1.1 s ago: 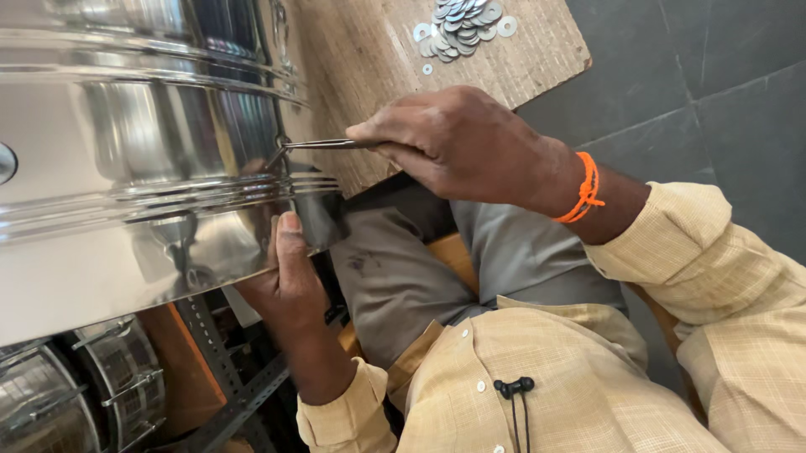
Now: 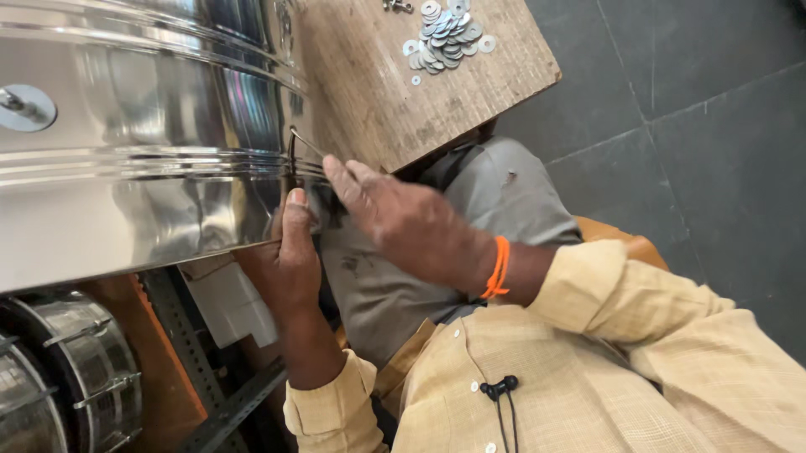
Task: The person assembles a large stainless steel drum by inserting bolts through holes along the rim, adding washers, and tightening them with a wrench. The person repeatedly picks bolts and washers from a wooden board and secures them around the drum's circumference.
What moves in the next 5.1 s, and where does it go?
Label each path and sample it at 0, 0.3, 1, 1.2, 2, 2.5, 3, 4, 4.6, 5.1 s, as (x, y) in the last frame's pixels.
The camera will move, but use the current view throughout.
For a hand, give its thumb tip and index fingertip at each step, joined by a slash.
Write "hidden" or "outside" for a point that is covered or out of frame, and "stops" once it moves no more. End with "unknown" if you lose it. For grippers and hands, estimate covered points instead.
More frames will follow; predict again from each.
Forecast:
blue-handled scissors: (330, 159) (362, 138) (265, 155) (284, 142) (334, 110) (354, 112) (410, 127) (390, 130) stops
left hand: (296, 192)/(278, 178) (305, 195)/(291, 187) (305, 200)/(278, 179) (300, 193)/(286, 180) (301, 191)/(255, 159) (299, 208)/(267, 177) (305, 217)/(290, 206) (424, 262)/(420, 248) (408, 251)/(407, 245) (411, 258)/(406, 246)
right hand: (368, 200)/(331, 148) (385, 150)/(351, 121) (282, 120)/(269, 115) (250, 138)/(242, 122) (345, 105)/(342, 99) (356, 111)/(350, 114) (413, 131)/(395, 117) outside (417, 243)/(419, 242) (422, 239)/(420, 233)

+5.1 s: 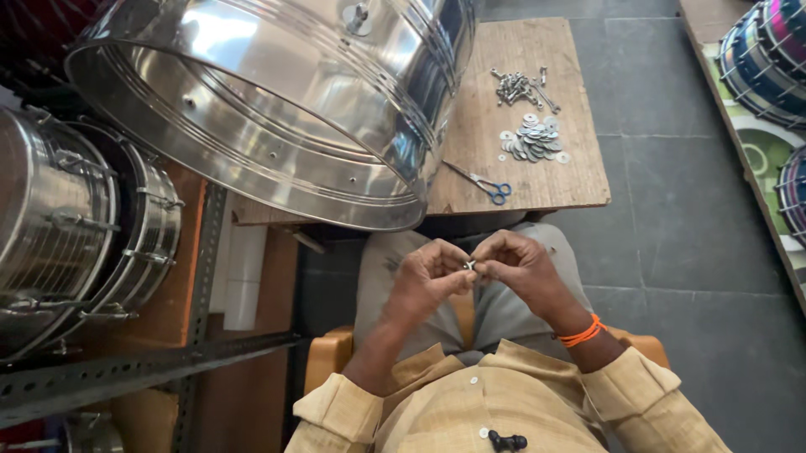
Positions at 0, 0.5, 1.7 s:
small steel bolt with nut: (470, 266) (478, 258) (477, 306)
left hand: (472, 271)/(468, 261) (467, 264)/(467, 263) (468, 311)/(463, 300)
right hand: (481, 263)/(479, 258) (487, 261)/(483, 253) (499, 306)/(495, 301)

